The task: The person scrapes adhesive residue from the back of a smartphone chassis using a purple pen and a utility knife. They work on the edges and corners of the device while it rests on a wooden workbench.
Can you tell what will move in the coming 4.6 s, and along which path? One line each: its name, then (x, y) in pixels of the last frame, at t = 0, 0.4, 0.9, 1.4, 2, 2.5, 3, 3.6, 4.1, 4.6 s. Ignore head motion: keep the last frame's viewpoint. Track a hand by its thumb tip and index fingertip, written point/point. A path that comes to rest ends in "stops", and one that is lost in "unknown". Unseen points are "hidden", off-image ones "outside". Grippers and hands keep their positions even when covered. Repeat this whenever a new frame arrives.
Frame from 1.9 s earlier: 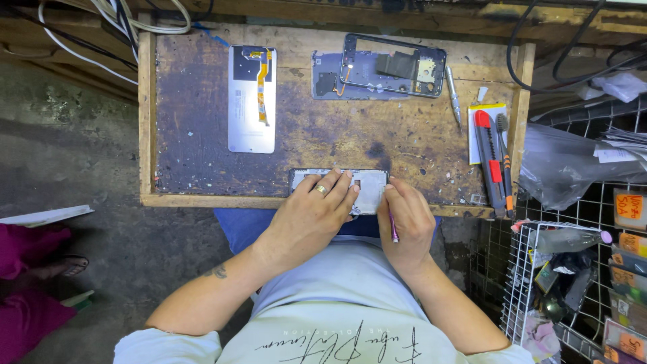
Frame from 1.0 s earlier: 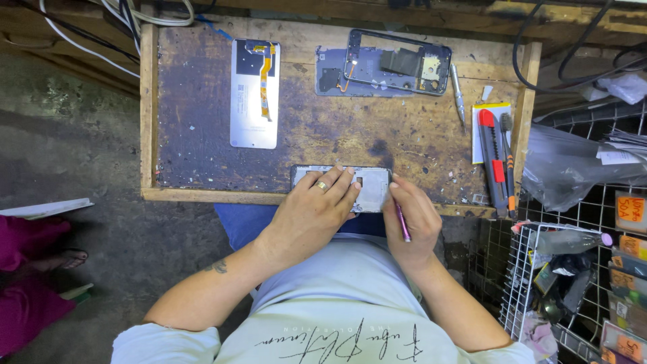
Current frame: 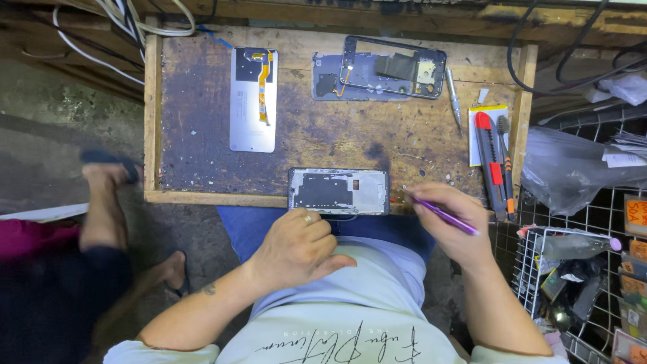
purple pen-shaped scraper: (439, 212) (414, 201) (414, 191) (409, 190) (405, 195) (403, 196) (402, 198) (397, 197) (386, 196) (378, 195)
left hand: (348, 258)/(326, 246) (322, 223)/(325, 194) (318, 219)/(321, 193) stops
right hand: (417, 210)/(417, 198) (398, 196)/(395, 185) (398, 193)/(388, 182) (390, 194)/(383, 184) (389, 199)/(374, 188) (387, 198)/(373, 188) (385, 202)/(369, 191) (376, 199)/(363, 189) (370, 198)/(353, 188) (360, 198)/(344, 187)

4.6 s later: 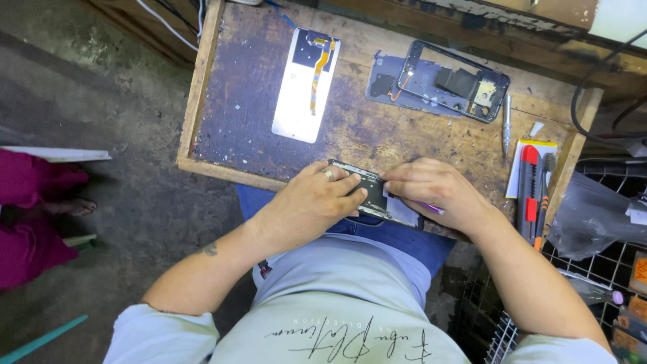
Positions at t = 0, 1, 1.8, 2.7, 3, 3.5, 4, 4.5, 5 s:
right hand: (401, 203)/(388, 189) (399, 201)/(387, 189) (391, 195)/(380, 184) (410, 199)/(405, 187) (405, 199)/(400, 186) (399, 195)/(395, 185) (409, 200)/(405, 188) (409, 202)/(406, 190) (408, 200)/(401, 189)

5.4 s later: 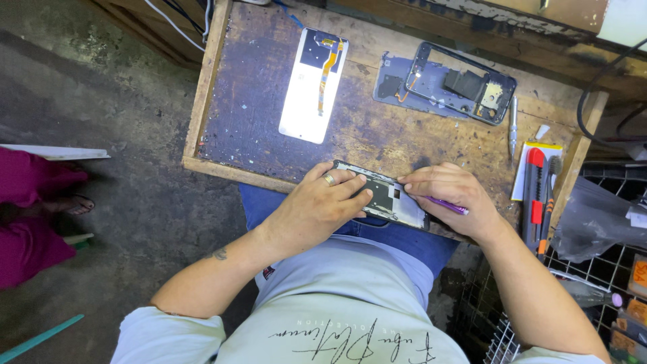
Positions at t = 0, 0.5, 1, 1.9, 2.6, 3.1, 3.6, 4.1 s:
purple pen-shaped scraper: (433, 199) (434, 194) (433, 193) (432, 196) (431, 196) (430, 199) (434, 201) (419, 193)

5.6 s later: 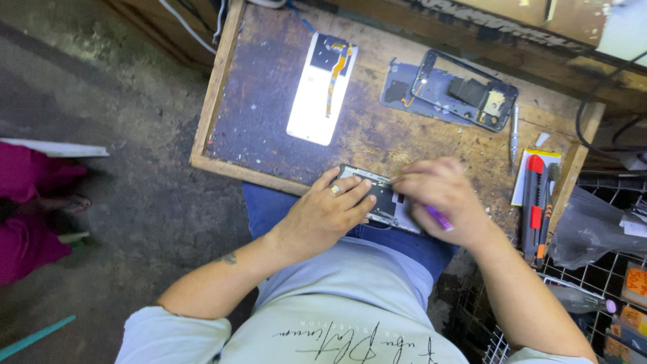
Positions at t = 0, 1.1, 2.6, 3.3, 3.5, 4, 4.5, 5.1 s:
purple pen-shaped scraper: (430, 209) (481, 205) (449, 213) (450, 210) (451, 213) (453, 214) (431, 205) (461, 202)
right hand: (415, 205)/(401, 188) (448, 190)/(448, 184) (429, 212)/(421, 199) (431, 210)/(423, 197) (431, 212)/(421, 199) (428, 211)/(419, 198) (414, 205)/(405, 193) (433, 197)/(431, 186)

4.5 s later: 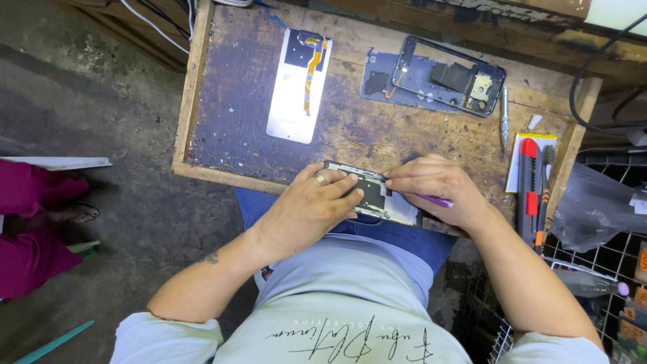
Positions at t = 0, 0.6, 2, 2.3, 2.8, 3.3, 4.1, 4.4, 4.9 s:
purple pen-shaped scraper: (421, 195) (451, 190) hidden (433, 206) (426, 198) (433, 213) (416, 194) (517, 193) (465, 187)
black and orange toothbrush: (544, 195) (544, 195) (547, 189) (428, 188) (416, 183) (423, 198) (404, 181) (505, 174) (469, 169)
right hand: (404, 196)/(393, 185) (422, 187)/(418, 176) (536, 201)/(543, 190) (438, 208)/(426, 188) (430, 199)/(417, 183) (448, 201)/(439, 188) (423, 196)/(410, 180) (511, 184)/(510, 172) (457, 192)/(459, 181)

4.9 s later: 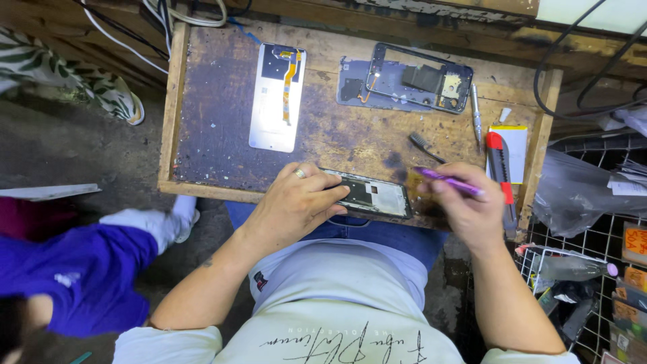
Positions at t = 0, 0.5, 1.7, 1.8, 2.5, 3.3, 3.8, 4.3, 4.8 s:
purple pen-shaped scraper: (444, 180) (427, 201) (420, 196) (418, 194) (383, 184) (395, 164) (481, 159) (429, 230) (376, 225)
right hand: (437, 185)/(438, 175) (424, 205)/(414, 193) (415, 200)/(405, 185) (414, 201)/(405, 186) (383, 193)/(370, 178) (385, 171)/(376, 153) (468, 158)/(470, 143) (416, 211)/(420, 200) (370, 210)/(373, 199)

